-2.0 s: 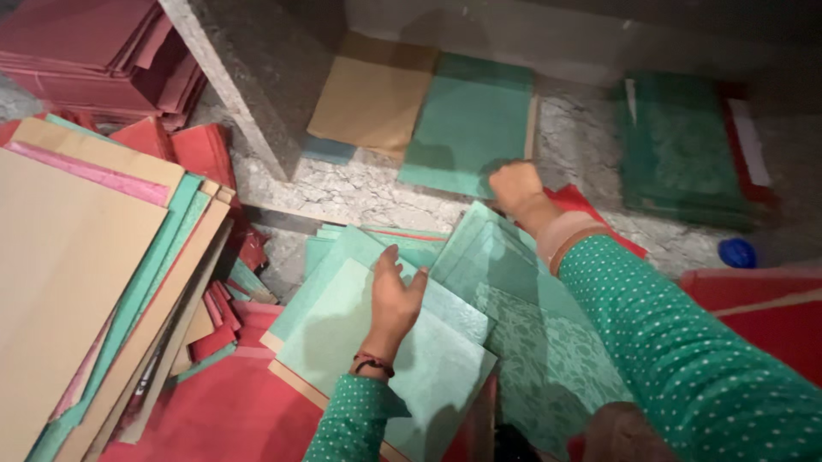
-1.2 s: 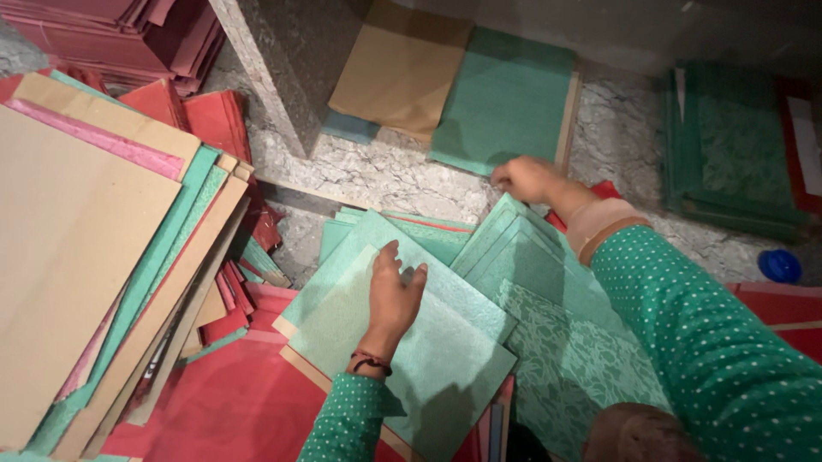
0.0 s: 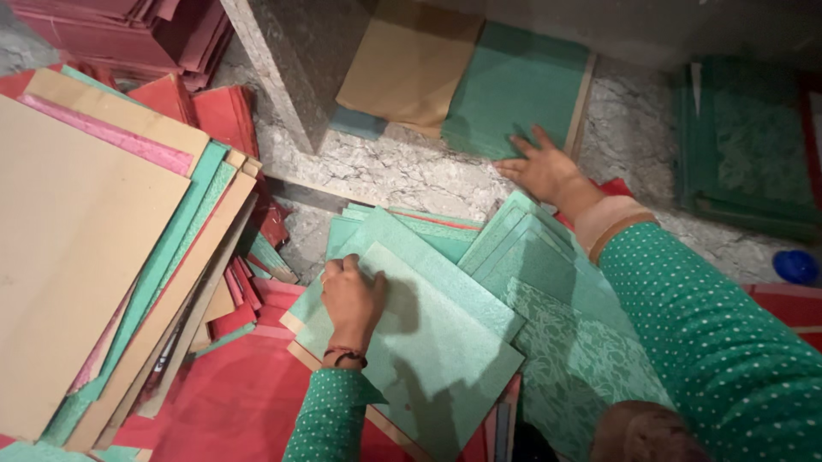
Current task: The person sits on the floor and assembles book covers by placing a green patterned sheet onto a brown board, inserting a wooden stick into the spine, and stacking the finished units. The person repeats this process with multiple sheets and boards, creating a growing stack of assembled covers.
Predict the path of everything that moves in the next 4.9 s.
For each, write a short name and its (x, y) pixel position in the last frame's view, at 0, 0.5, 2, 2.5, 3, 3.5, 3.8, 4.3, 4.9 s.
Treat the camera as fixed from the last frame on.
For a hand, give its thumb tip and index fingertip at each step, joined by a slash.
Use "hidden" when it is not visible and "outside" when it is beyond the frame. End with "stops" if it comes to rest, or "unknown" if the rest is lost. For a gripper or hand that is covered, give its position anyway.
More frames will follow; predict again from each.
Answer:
stack of green sheets with brown edges: (518, 92) (514, 96) (518, 86) (559, 70) (554, 64) (566, 69) (535, 105) (526, 105) (520, 96)
right hand: (522, 184)/(494, 171) (524, 160)/(534, 147) (577, 121)/(573, 127) (641, 63)/(659, 52) (553, 96)/(570, 106) (582, 105)/(571, 116) (545, 146)/(541, 145) (531, 143)/(523, 146) (515, 156)/(516, 176)

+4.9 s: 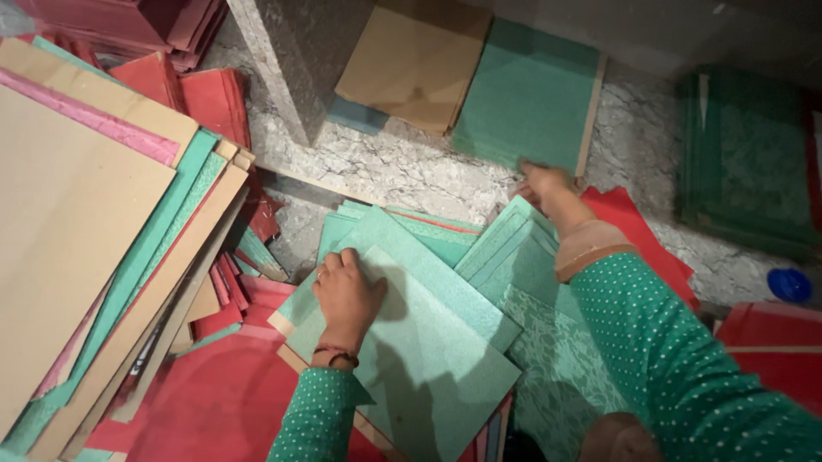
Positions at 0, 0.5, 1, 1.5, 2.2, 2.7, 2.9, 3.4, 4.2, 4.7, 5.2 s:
stack of green sheets with brown edges: (529, 98) (541, 110) (541, 110) (541, 110) (541, 110) (541, 110) hidden hidden hidden hidden hidden
pale green sheet: (406, 355) (406, 355) (407, 387) (377, 426) (385, 359) (530, 248) (538, 158) (526, 122) (522, 104) (522, 96) (546, 134)
shiny green sheet with brown edge: (447, 280) (447, 280) (447, 280) (447, 280) (447, 280) (447, 280) (447, 280) (447, 280) (447, 280) (447, 280) (427, 307)
left hand: (382, 284)/(352, 262) (398, 315)/(364, 273) (391, 274)/(358, 256) (289, 243)/(239, 247) (290, 251)/(294, 242) (412, 255)/(403, 239) (421, 255)/(415, 238) (401, 261)/(398, 251) (401, 255)/(401, 248) (397, 256)/(398, 250) (351, 298)/(316, 275)
right hand: (520, 160)/(519, 181) (458, 188)/(474, 176) (432, 284)/(422, 238) (472, 233)/(500, 126) (385, 355)/(352, 284) (495, 242)/(495, 225) (516, 207)/(516, 201) (526, 178)/(535, 163) (506, 170)/(504, 171) (518, 168)/(512, 163) (489, 196)/(488, 182)

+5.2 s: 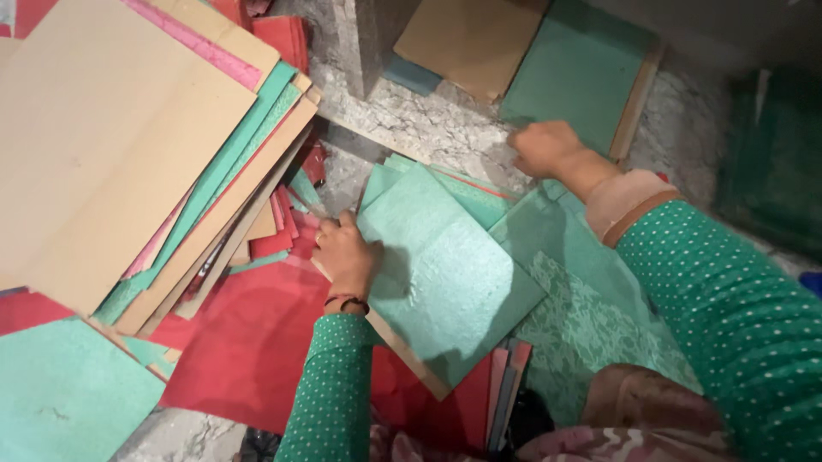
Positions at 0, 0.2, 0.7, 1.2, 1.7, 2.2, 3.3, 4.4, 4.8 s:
shiny green sheet with brown edge: (439, 276) (442, 282) (424, 221) (390, 156) (419, 140) (578, 96) (581, 84) (575, 80) (592, 86)
left hand: (379, 246)/(348, 220) (381, 261)/(339, 228) (349, 197)/(334, 214) (392, 191)/(398, 203) (418, 199)/(415, 193) (431, 206)/(423, 197) (424, 210)/(420, 204) (414, 213)/(404, 203) (392, 228)/(367, 208)
right hand: (520, 164)/(520, 152) (505, 171)/(504, 159) (496, 140)/(506, 122) (420, 254)/(413, 190) (487, 173)/(487, 163) (607, 141)/(604, 141) (572, 162)/(565, 158) (579, 148)/(589, 152) (574, 134)/(584, 129)

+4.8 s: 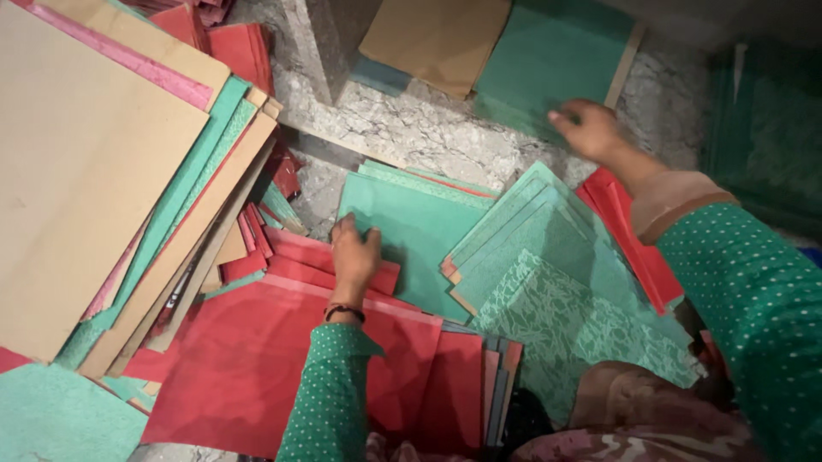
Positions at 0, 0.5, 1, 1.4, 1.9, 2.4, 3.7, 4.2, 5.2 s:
teal sheet with brown edge: (539, 231) (539, 231) (550, 236) (564, 246) (556, 197) (529, 246) (488, 193) (542, 100) (552, 64)
left hand: (374, 229)/(347, 210) (426, 241)/(411, 227) (467, 269)/(459, 251) (463, 265)/(450, 242) (434, 243)/(400, 204) (429, 234)/(417, 223) (425, 225)/(428, 228) (438, 240)/(427, 227) (412, 229)/(410, 220)
right hand: (553, 118)/(563, 112) (533, 165)/(538, 158) (532, 194)/(540, 188) (534, 197)/(542, 199) (543, 95)/(551, 102) (429, 191)/(432, 180) (458, 279)/(447, 211) (526, 182)/(543, 153) (543, 137)/(545, 119)

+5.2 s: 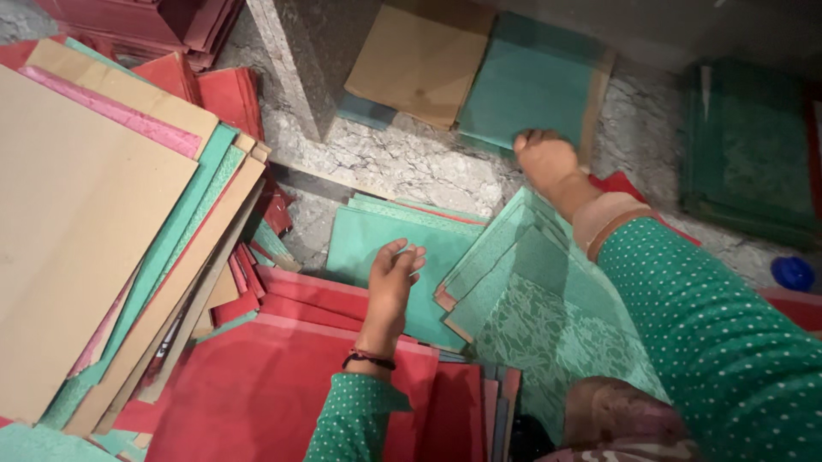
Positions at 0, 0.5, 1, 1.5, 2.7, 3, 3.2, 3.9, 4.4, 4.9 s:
teal sheet with brown edge: (533, 87) (532, 85) (550, 102) stops
green sheet with brown edge: (546, 257) (546, 257) (546, 257) (546, 257) (571, 271) (547, 275) (522, 288) (406, 189) (489, 189) (525, 121)
left hand: (410, 251)/(407, 241) (409, 249)/(409, 242) (410, 249)/(412, 242) (472, 282)/(469, 277) (463, 281)/(424, 248) (460, 266)/(416, 226) (451, 259)/(433, 247) (364, 248)/(372, 241) (414, 246)/(416, 240) (411, 254)/(416, 248)
right hand: (531, 154)/(532, 137) (533, 174)/(547, 157) (517, 179)/(518, 174) (516, 180)/(528, 181) (508, 197)/(520, 188) (464, 219)/(481, 203) (424, 247)/(432, 229) (429, 322)/(394, 258) (466, 251)/(463, 227) (521, 203)/(548, 168)

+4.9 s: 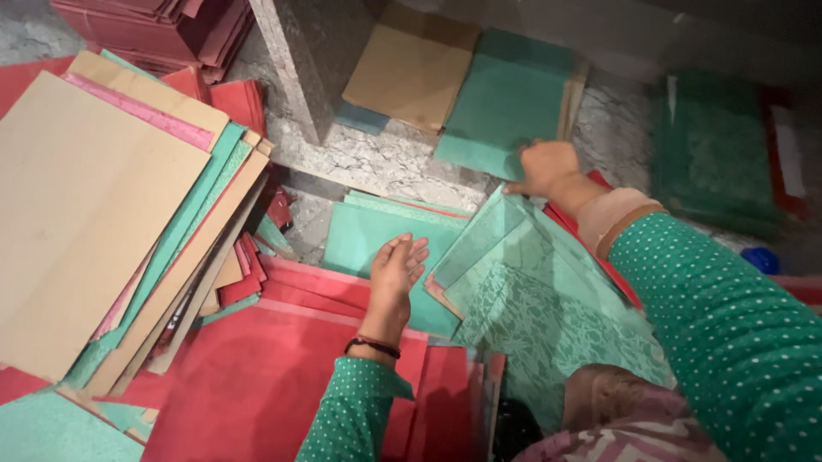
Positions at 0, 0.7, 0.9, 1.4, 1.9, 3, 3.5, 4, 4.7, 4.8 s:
green sheet with brown edge: (507, 118) (506, 100) (507, 91) (512, 102) stops
light green patterned sheet: (546, 276) (546, 276) (546, 276) (546, 276) (546, 276) (545, 288) (544, 240) (490, 211) (425, 181) (448, 176)
left hand: (406, 239)/(411, 236) (401, 240)/(407, 236) (399, 243)/(404, 237) (400, 241)/(405, 236) (408, 243)/(412, 238) (431, 250)/(434, 246) (435, 250)/(417, 235) (397, 234)/(395, 242) (395, 230)/(394, 238) (402, 233)/(401, 230)
right hand: (507, 196)/(532, 164) (479, 191)/(480, 184) (486, 178)/(480, 167) (488, 194)/(481, 175) (509, 197)/(511, 180) (520, 251)/(518, 232) (495, 185)/(501, 168) (391, 241)/(369, 197) (439, 257)/(435, 219) (448, 235)/(448, 214)

